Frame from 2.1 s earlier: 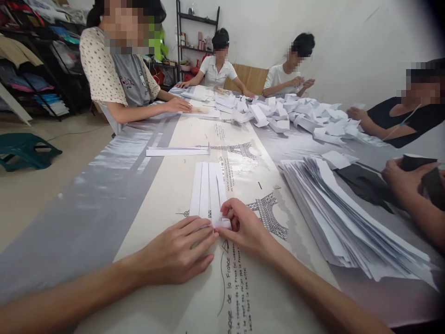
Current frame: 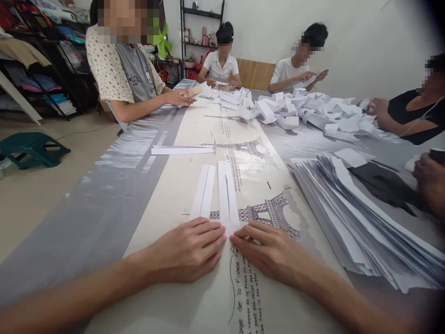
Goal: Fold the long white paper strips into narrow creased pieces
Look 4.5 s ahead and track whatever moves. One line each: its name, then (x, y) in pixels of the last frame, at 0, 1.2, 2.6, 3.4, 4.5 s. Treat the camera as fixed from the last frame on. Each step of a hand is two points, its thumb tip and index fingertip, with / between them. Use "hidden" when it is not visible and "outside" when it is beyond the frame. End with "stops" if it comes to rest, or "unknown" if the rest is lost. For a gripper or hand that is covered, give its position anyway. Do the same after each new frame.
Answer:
left hand: (222, 252)/(231, 240) (217, 251)/(230, 243) (218, 247)/(227, 244) (213, 248)/(226, 244) (198, 200)/(208, 196)
right hand: (243, 244)/(233, 246) (243, 244)/(232, 244) (246, 247)/(236, 247) (251, 247)/(241, 249) unknown

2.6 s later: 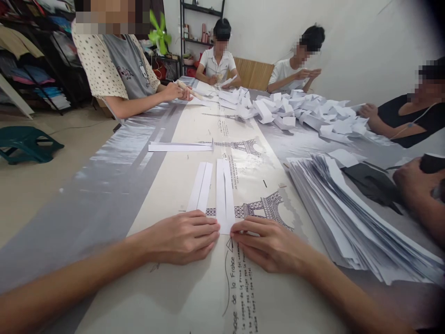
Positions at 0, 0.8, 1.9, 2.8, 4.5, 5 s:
folded white paper strip: (225, 195) (225, 195) hidden (217, 183) (188, 151) (185, 151)
narrow folded paper with center seam: (199, 197) (200, 197) (193, 203) (185, 221) stops
left hand: (214, 242)/(223, 240) (209, 243)/(222, 240) (195, 197)/(205, 193) (194, 200)/(204, 178) (178, 162)/(180, 161) (181, 164)/(182, 157)

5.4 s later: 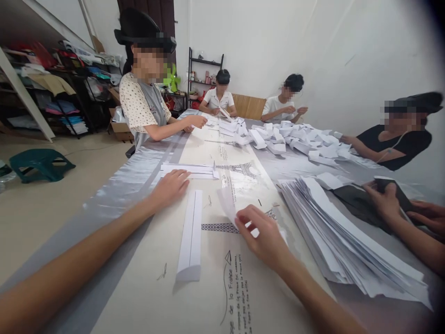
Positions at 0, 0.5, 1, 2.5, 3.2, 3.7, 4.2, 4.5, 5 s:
long white paper strip: (233, 206) (233, 206) (246, 204) (222, 222) (222, 241) (219, 212) (222, 224) (211, 199) (211, 196)
left hand: (188, 184)/(192, 178) (180, 183)/(183, 179) (183, 178)/(185, 171) (196, 187)/(196, 182) (203, 192)/(203, 193) (198, 189)/(198, 199) (198, 189)/(194, 202) (185, 183)/(185, 189) (198, 189)/(200, 197)
right hand: (241, 220)/(239, 225) (238, 218)/(241, 223) (254, 204)/(257, 208) (237, 220)/(229, 211) (222, 222)/(216, 220) (234, 221)/(223, 203) unknown

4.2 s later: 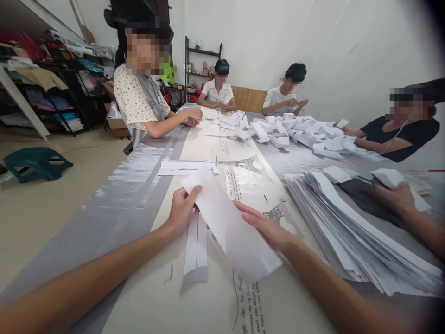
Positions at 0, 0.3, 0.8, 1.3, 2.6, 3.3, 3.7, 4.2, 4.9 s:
long white paper strip: (228, 223) (216, 197) (216, 194) (215, 191) (214, 196) (212, 199) (218, 217) (224, 224) (226, 215)
left hand: (202, 186)/(198, 200) (188, 181)/(188, 187) (202, 186)/(204, 195) (208, 189)/(207, 192) (205, 186)/(205, 187) (210, 189)/(209, 191) (206, 186)/(211, 191) (203, 181)/(209, 187) (213, 191)/(213, 194)

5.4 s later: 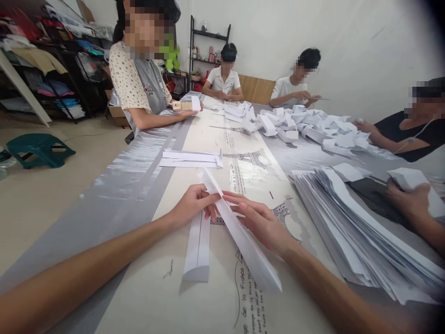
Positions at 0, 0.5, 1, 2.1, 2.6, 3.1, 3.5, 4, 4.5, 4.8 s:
long white paper strip: (236, 227) (236, 231) (235, 226) (226, 209) (202, 172) (204, 175) (219, 194) (222, 212) (228, 219) (218, 204)
left hand: (224, 195)/(221, 203) (220, 187)/(221, 201) (222, 191)/(221, 204) (214, 182)/(214, 186) (203, 173)/(204, 176) (201, 172)/(200, 187) (212, 181)/(205, 201) (201, 174)/(192, 192) (214, 183)/(199, 199) (200, 173)/(190, 189)
right hand: (238, 205)/(224, 198) (229, 210)/(226, 197) (225, 218)/(225, 197) (226, 220)/(219, 214) (227, 191)/(225, 194) (229, 190)/(224, 190) (238, 181)/(225, 196) (214, 208)/(215, 206) (216, 198)/(215, 205) (216, 202)/(217, 209)

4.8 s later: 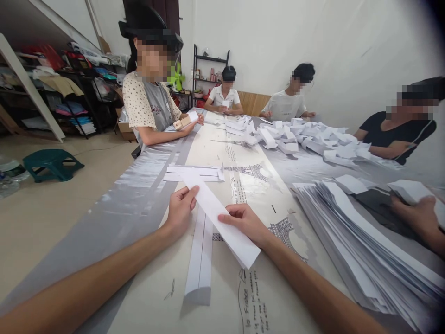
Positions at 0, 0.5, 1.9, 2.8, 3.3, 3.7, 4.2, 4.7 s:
narrow folded paper with center seam: (201, 251) (201, 251) (201, 251) (201, 251) (201, 251) (201, 251) (201, 251) (205, 229)
long white paper strip: (221, 219) (210, 202) (218, 217) (216, 197) (236, 204) (235, 178) (228, 221) (223, 227)
left hand: (203, 188)/(194, 203) (203, 189)/(197, 205) (198, 182)/(200, 186) (188, 178)/(188, 173) (208, 212)/(209, 208) (219, 204)/(211, 198) (223, 225)/(222, 206) (214, 210)/(217, 200)
right hand: (218, 217)/(220, 224) (221, 215)/(213, 199) (218, 215)/(219, 230) (243, 207)/(249, 220) (265, 195)/(263, 204) (271, 175)/(258, 175) (224, 219)/(223, 211) (220, 222)/(214, 209)

